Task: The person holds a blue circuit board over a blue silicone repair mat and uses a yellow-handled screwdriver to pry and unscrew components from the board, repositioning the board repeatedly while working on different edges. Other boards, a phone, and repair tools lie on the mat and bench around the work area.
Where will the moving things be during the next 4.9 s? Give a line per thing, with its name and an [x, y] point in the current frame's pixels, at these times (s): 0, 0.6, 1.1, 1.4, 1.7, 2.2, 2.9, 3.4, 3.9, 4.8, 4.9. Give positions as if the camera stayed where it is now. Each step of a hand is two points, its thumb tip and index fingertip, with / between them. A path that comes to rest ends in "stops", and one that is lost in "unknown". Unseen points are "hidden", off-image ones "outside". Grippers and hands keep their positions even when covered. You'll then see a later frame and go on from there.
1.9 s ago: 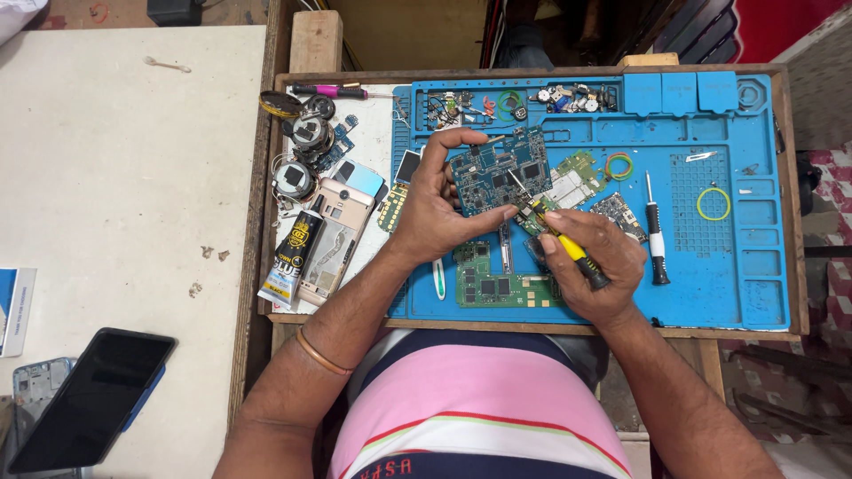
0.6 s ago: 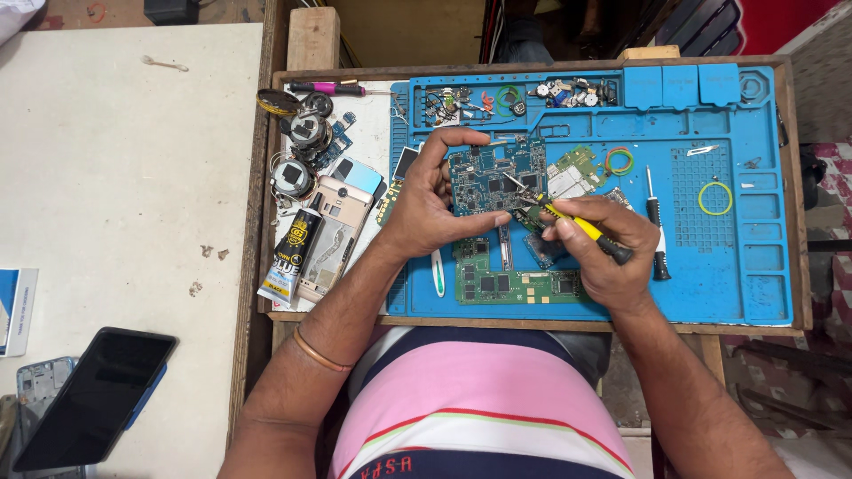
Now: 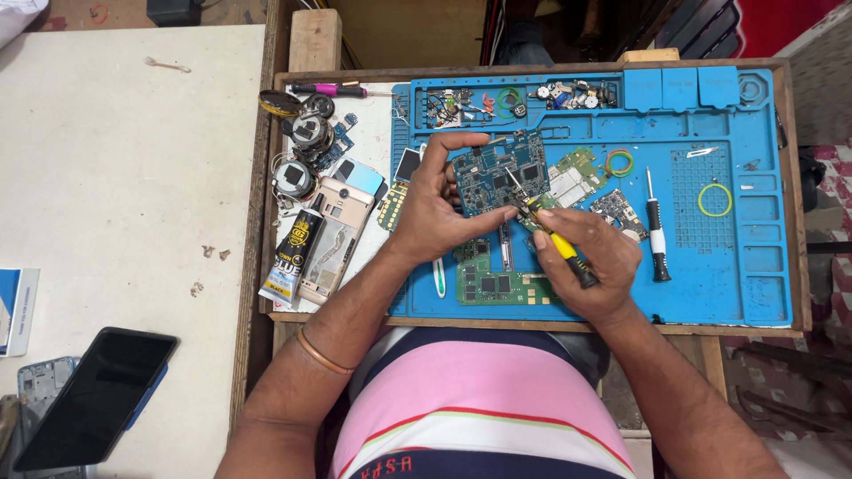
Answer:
blue circuit board: [501, 172] [490, 192] [485, 209] [481, 221] [480, 221] [477, 225] [464, 252] [432, 312] [406, 367] outside outside
yellow-handled screwdriver: [560, 243] [559, 268] [550, 286] [548, 297] [550, 294] [563, 282] [523, 331] [504, 390] [509, 413] outside outside
left hand: [509, 214]/[486, 143] [501, 231]/[475, 159] [491, 256]/[465, 177] [489, 266]/[463, 189] [487, 265]/[461, 187] [483, 270]/[462, 188] [474, 297]/[445, 221] [446, 355]/[415, 278] [417, 412]/[390, 329] outside/[345, 468] outside
right hand: [539, 233]/[546, 216] [538, 254]/[547, 236] [526, 278]/[535, 263] [524, 286]/[532, 272] [527, 284]/[532, 266] [543, 278]/[539, 258] [501, 319]/[506, 308] [485, 376]/[487, 360] [490, 405]/[483, 384] outside outside

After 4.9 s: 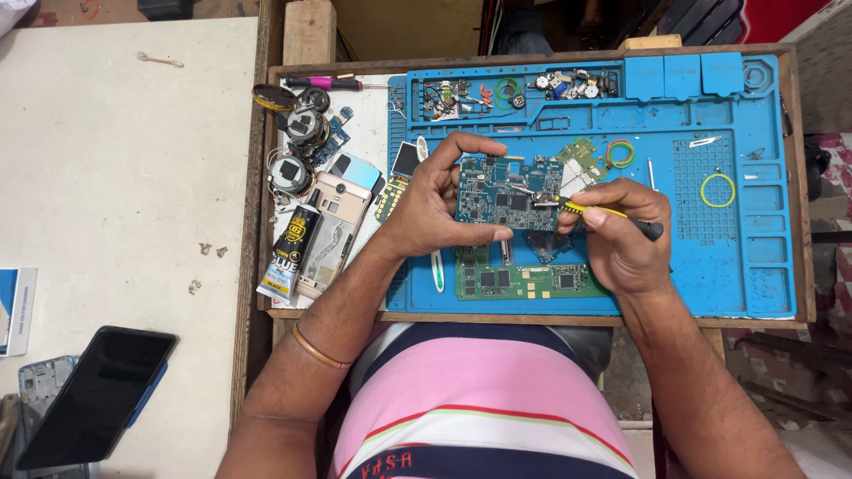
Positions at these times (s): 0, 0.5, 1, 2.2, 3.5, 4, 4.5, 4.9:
blue circuit board: [509, 192] [475, 267] [457, 321] outside [207, 433] outside outside outside
yellow-handled screwdriver: [599, 213] [612, 254] [523, 344] outside [280, 465] outside outside outside
left hand: [506, 231]/[503, 147] [468, 313]/[464, 226] [440, 388]/[438, 297] outside outside/[152, 423] outside outside outside
right hand: [596, 208]/[584, 193] [637, 254]/[614, 246] [492, 353]/[488, 346] outside [261, 451]/[262, 450] outside outside outside

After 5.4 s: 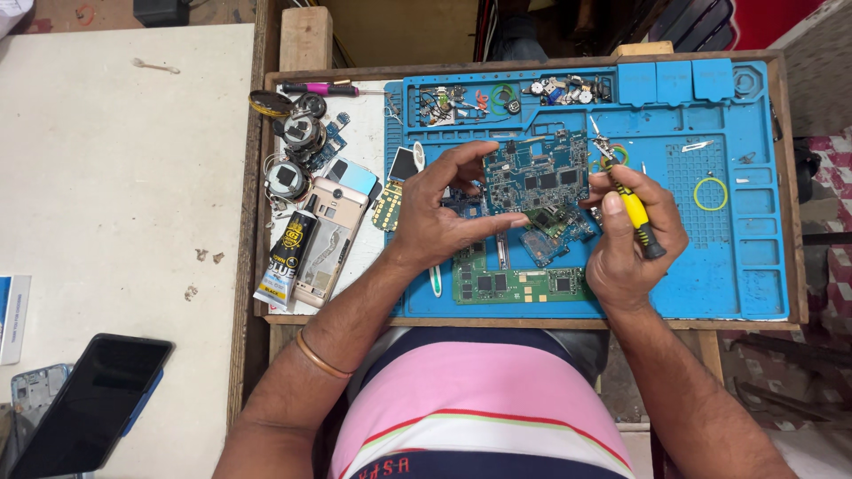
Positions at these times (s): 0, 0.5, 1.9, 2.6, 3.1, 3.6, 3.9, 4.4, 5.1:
blue circuit board: [535, 173] [369, 364] outside outside outside outside outside outside outside
yellow-handled screwdriver: [631, 204] [451, 431] outside outside outside outside outside outside outside
left hand: [510, 238]/[485, 157] [368, 402]/[330, 332] outside outside outside outside outside outside outside
right hand: [604, 209]/[611, 183] [431, 414]/[444, 392] outside outside outside outside outside outside outside

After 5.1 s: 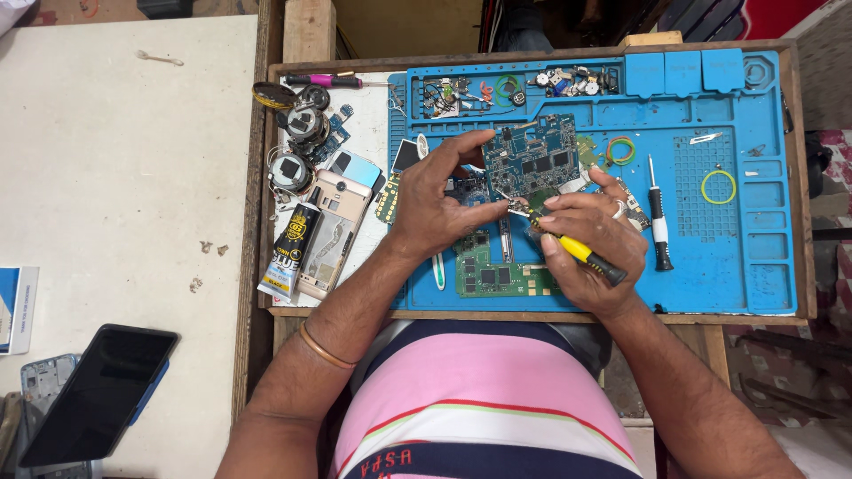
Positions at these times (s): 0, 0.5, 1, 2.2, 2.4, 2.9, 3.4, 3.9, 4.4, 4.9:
blue circuit board: [530, 157] [538, 171] [522, 200] [466, 274] [473, 262] [429, 320] [453, 305] [433, 341] [409, 382] [387, 420]
yellow-handled screwdriver: [572, 246] [580, 255] [569, 285] [526, 363] [535, 354] [495, 407] [521, 391] [506, 437] outside outside
left hand: [511, 209]/[491, 131] [508, 235]/[487, 158] [503, 253]/[481, 176] [451, 327]/[419, 252] [464, 308]/[434, 233] [422, 371]/[382, 293] [449, 351]/[408, 274] [432, 388]/[390, 311] [398, 435]/[352, 362] [382, 461]/[339, 396]
right hand: [545, 233]/[546, 223] [544, 254]/[546, 244] [542, 276]/[542, 264] [497, 350]/[495, 343] [513, 337]/[511, 327] [471, 388]/[467, 379] [500, 371]/[497, 362] [485, 412]/[481, 406] [453, 467]/[448, 463] outside

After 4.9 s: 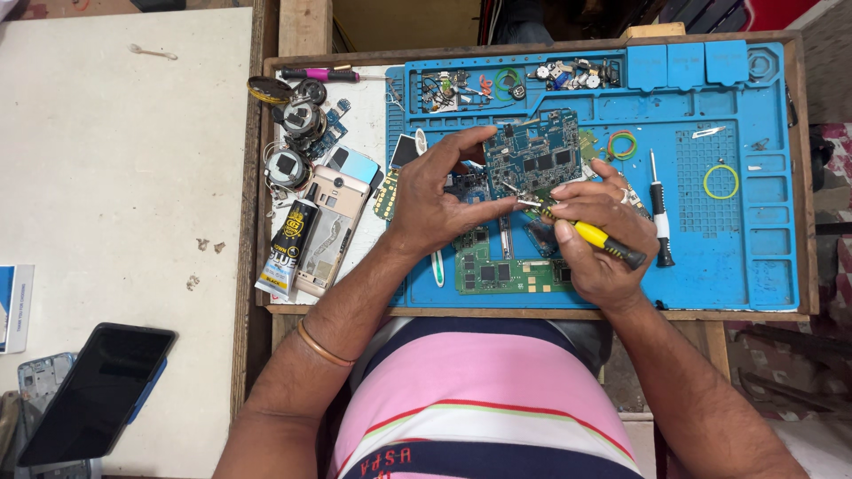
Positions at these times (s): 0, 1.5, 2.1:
blue circuit board: [532, 154] [376, 377] outside
yellow-handled screwdriver: [587, 232] [464, 405] outside
left hand: [518, 206]/[494, 129] [347, 438]/[323, 349] outside
right hand: [562, 223]/[560, 215] [457, 380]/[443, 362] outside

